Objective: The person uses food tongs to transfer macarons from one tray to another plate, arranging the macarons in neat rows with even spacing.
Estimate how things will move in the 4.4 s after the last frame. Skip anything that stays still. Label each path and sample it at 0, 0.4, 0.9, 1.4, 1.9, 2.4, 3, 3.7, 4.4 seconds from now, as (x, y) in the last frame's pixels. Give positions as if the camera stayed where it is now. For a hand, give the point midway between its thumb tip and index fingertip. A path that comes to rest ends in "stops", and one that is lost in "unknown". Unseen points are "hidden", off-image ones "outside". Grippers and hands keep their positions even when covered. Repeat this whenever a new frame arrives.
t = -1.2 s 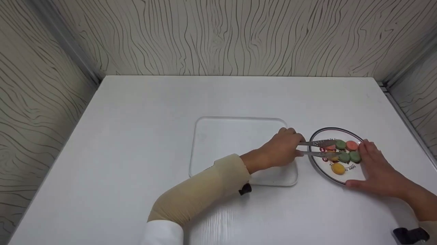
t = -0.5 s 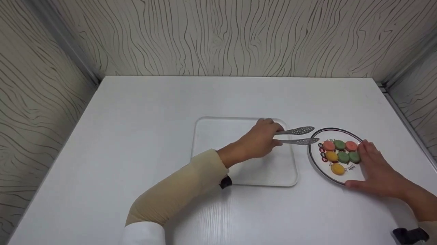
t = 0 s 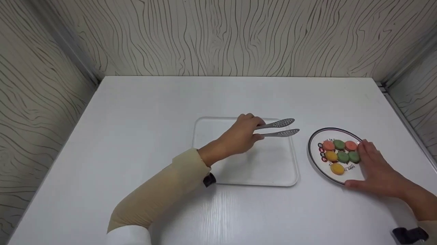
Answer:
metal food tongs: (262, 131) (249, 126) (222, 124) (201, 124) (188, 125) (176, 127) (164, 134) (159, 145) (158, 146)
left hand: (269, 139) (257, 133) (232, 130) (211, 128) (197, 129) (182, 132) (169, 138) (162, 149) (163, 150)

